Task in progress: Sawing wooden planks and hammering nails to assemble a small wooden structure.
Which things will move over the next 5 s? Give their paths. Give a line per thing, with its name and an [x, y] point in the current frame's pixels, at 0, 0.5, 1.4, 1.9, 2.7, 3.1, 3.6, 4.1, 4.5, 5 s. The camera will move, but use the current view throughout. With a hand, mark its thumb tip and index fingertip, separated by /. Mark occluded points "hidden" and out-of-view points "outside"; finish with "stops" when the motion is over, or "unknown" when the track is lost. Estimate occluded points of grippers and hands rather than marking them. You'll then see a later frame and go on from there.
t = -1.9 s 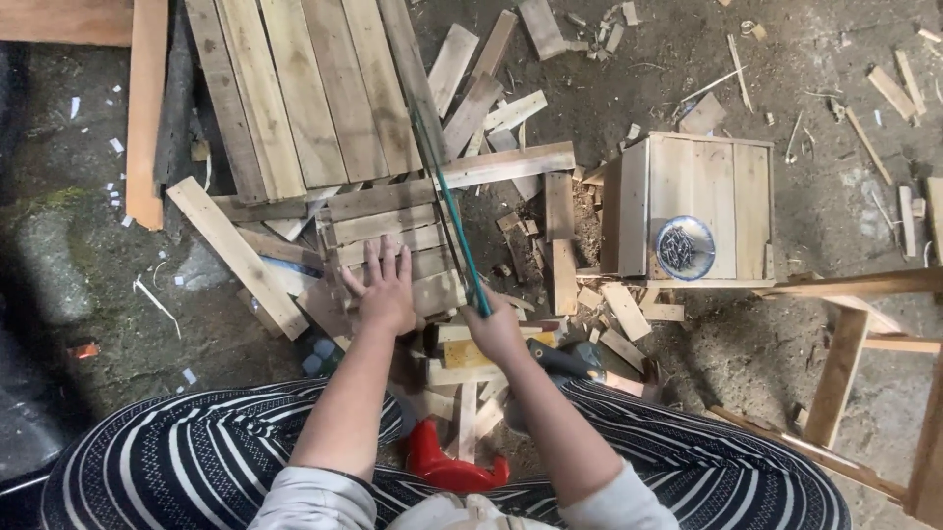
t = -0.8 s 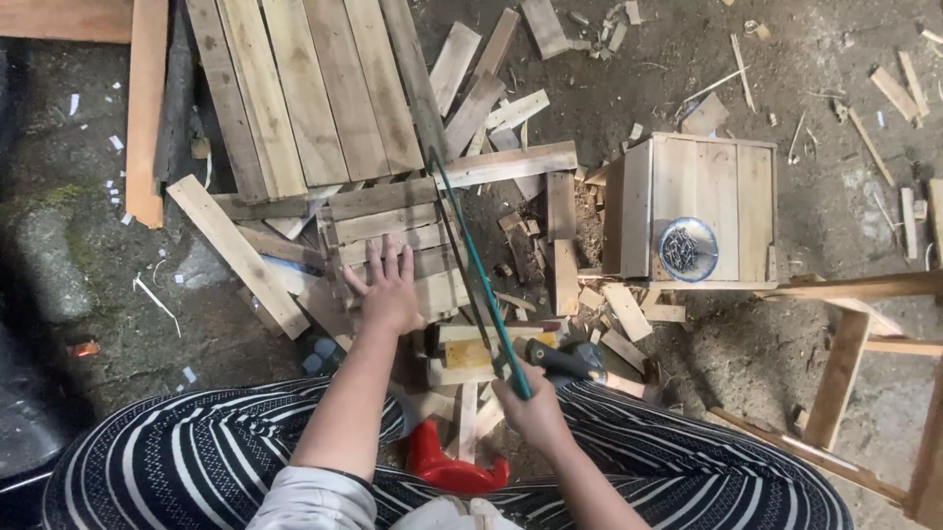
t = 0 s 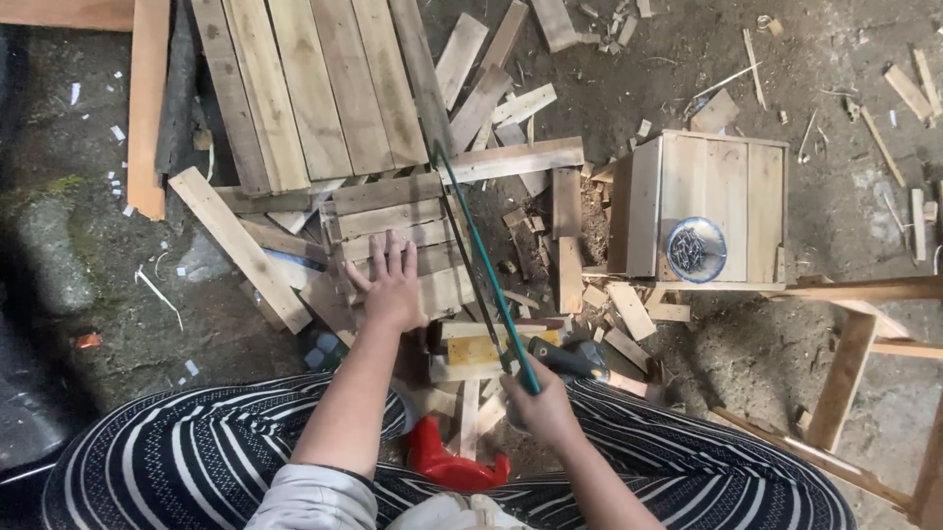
teal hacksaw: [483, 272] [465, 215] [484, 277] [469, 248] [472, 237] [470, 234] [477, 256] [481, 289] [457, 218] [519, 229]
left hand: [421, 319]/[408, 246] [415, 312]/[409, 243] [421, 315]/[411, 244] [414, 307]/[412, 242] [409, 310]/[411, 247] [402, 312]/[414, 251] [401, 307]/[413, 253] [407, 309]/[410, 254] [398, 318]/[411, 257] [404, 312]/[414, 259]
right hand: [498, 385]/[503, 371] [473, 311]/[481, 293] [502, 388]/[509, 367] [483, 353]/[493, 334] [484, 334]/[489, 343] [489, 330]/[494, 333] [490, 361]/[500, 345] [498, 386]/[505, 352] [471, 314]/[473, 303] [535, 348]/[537, 365]

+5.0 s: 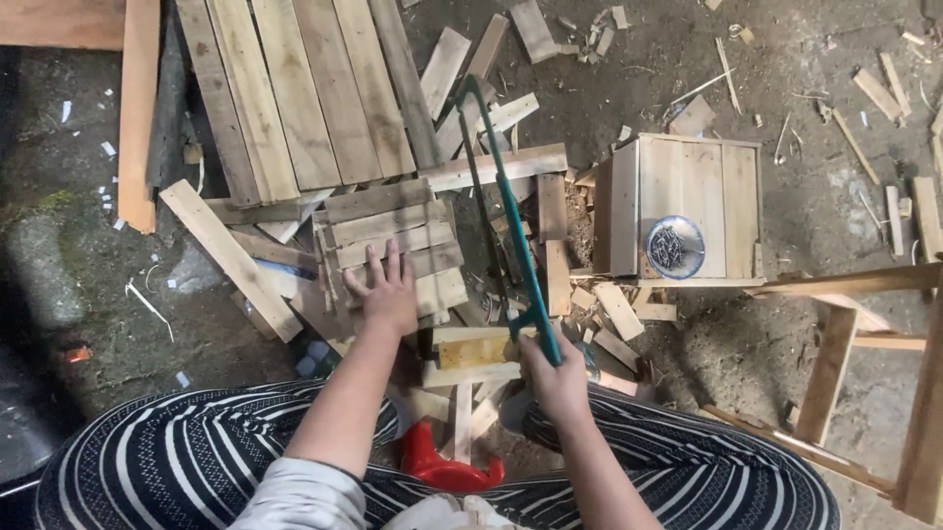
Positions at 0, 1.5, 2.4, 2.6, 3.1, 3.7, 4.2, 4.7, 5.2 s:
teal hacksaw: [505, 224] [509, 256] [527, 275] [516, 279] [515, 291] [510, 285] [503, 256] [497, 247] [497, 247]
small slatted wooden panel: [396, 262] [377, 235] [388, 263] [375, 253] [390, 276] [402, 280] [407, 282] [411, 271] [409, 273]
left hand: [397, 310]/[406, 258] [332, 234]/[333, 192] [394, 262]/[386, 267] [378, 256]/[356, 259] [417, 308]/[413, 278] [428, 316]/[433, 286] [423, 318]/[432, 290] [428, 320]/[437, 290] [426, 351]/[434, 285]
right hand: [523, 340]/[526, 356] [541, 381]/[542, 393] [550, 385]/[550, 388] [544, 387]/[543, 391] [538, 388]/[540, 394] [540, 380]/[542, 385] [500, 360]/[512, 313] [469, 326]/[477, 321] [453, 327]/[467, 333]

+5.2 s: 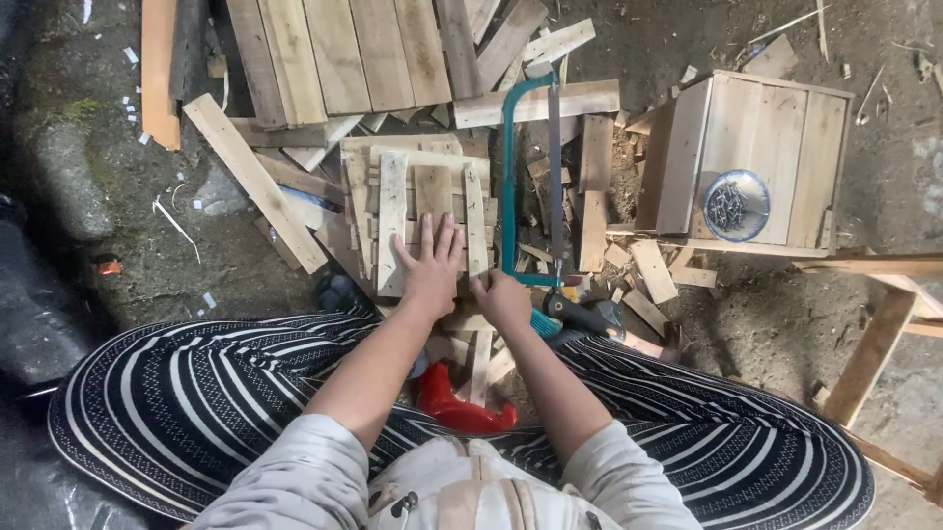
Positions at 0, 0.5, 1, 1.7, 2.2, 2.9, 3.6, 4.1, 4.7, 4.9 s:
black-handled claw hammer: [607, 330] [607, 330] [607, 330] [621, 326] [676, 294] [482, 267] [464, 204] [482, 169] [482, 172] [471, 174]
left hand: [445, 303]/[458, 235] [436, 275]/[458, 233] [437, 279]/[458, 232] [478, 285]/[475, 237] [486, 293]/[478, 224] [440, 198]/[425, 166] [458, 226]/[441, 175] [461, 227]/[439, 172] [462, 199]/[437, 155] [462, 198]/[439, 154]
right hand: [475, 280]/[488, 287] [485, 267]/[487, 277] [477, 270]/[485, 289] [585, 340]/[599, 318] [691, 284]/[696, 272] [584, 219]/[598, 197] [592, 144]/[570, 124] [590, 102]/[573, 84] [558, 129]/[544, 95] [547, 142]/[536, 114]

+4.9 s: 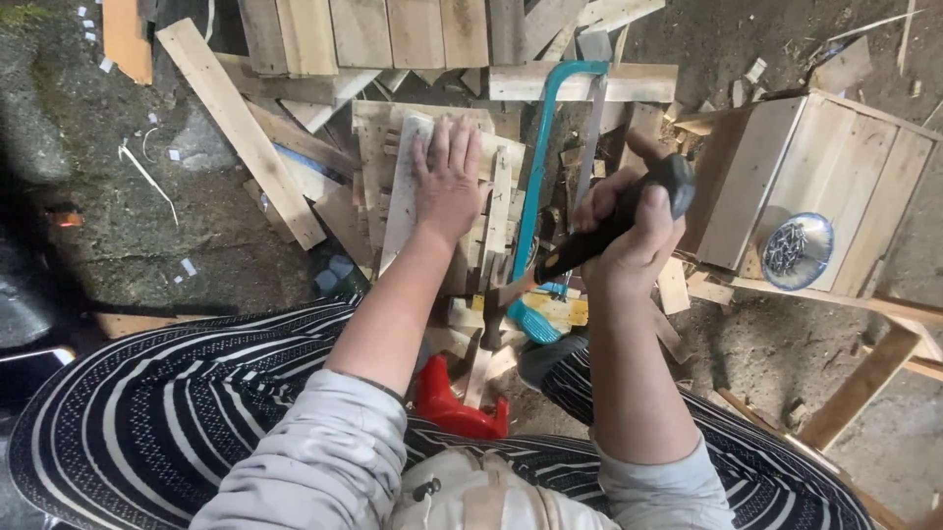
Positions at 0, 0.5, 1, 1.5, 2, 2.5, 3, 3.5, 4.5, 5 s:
black-handled claw hammer: [578, 250] [560, 214] [562, 186] [551, 183] [533, 172] [553, 179] [559, 202] [551, 226] [631, 362] [629, 393]
left hand: [491, 184]/[473, 129] [481, 178]/[472, 128] [485, 178]/[470, 129] [484, 181]/[469, 129] [485, 178]/[471, 127] [485, 177]/[472, 127] [489, 179]/[469, 124] [484, 177]/[471, 131] [493, 169]/[480, 125] [531, 193]/[535, 144]
right hand: [656, 186]/[634, 132] [643, 100]/[611, 86] [660, 47]/[633, 35] [618, 39]/[593, 33] [574, 22]/[553, 19] [626, 55]/[607, 36] [634, 104]/[610, 82] [617, 153]/[593, 128] [769, 368]/[715, 298] [704, 414]/[668, 355]

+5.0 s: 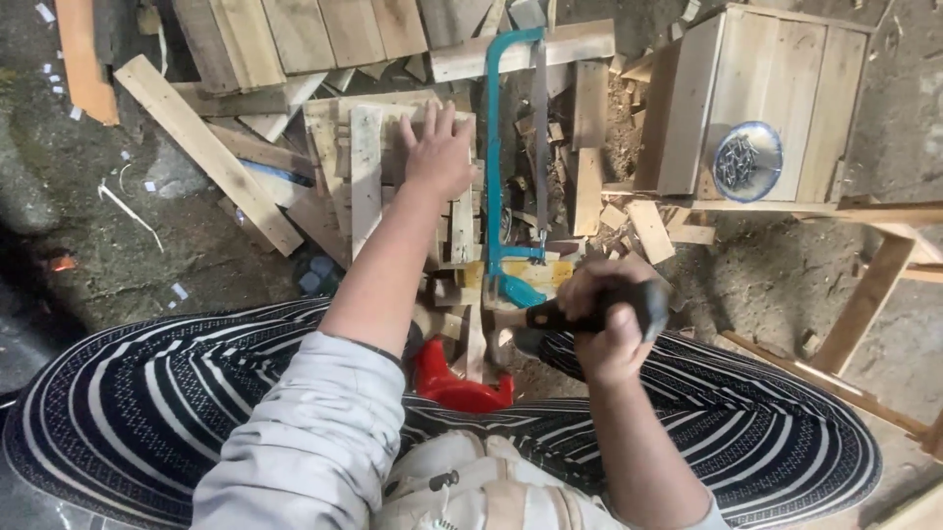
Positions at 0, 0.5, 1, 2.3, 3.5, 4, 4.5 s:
black-handled claw hammer: [567, 314] [495, 361] [471, 371] stops
small slatted wooden panel: [413, 184] [402, 190] [391, 187] [386, 187] [367, 217] [367, 206] [399, 169]
narrow wooden strip with nails: [463, 203] [451, 214] [423, 205] [410, 218] [454, 235] [456, 229] [468, 214]
left hand: [473, 167]/[467, 121] [460, 154]/[454, 141] [396, 142]/[396, 125] [356, 222]/[343, 203] [400, 239]/[390, 222] [405, 229]/[361, 190] [439, 233]/[405, 161]
right hand: [623, 307]/[592, 268] [476, 389]/[472, 364] [462, 409]/[443, 385] [464, 235]/[476, 224] [437, 281]/[467, 240] [427, 271]/[468, 232] [430, 249]/[475, 224]

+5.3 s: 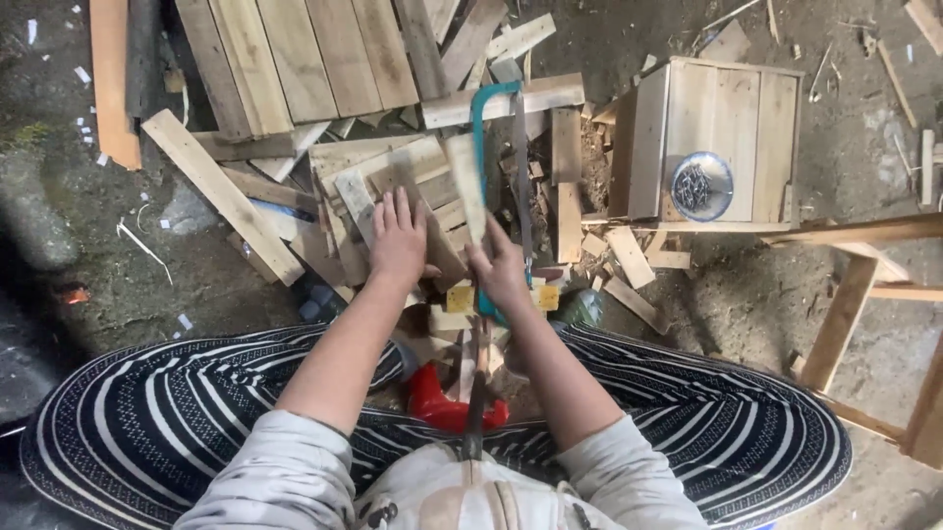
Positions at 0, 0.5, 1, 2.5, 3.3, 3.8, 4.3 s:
narrow wooden strip with nails: [469, 191] [438, 180] [440, 175] [423, 184] [427, 177] [418, 177] [427, 176]
left hand: [436, 275]/[417, 203] [433, 275]/[415, 202] [432, 268]/[412, 199] [406, 155]/[397, 165] [387, 149]/[396, 164] [405, 150]/[399, 162] [397, 134]/[414, 152]
right hand: [470, 245]/[485, 211] [459, 224]/[450, 205] [464, 223]/[451, 220] [447, 239]/[454, 205] [456, 225]/[455, 220] [451, 221]/[444, 223] [457, 216]/[449, 219]

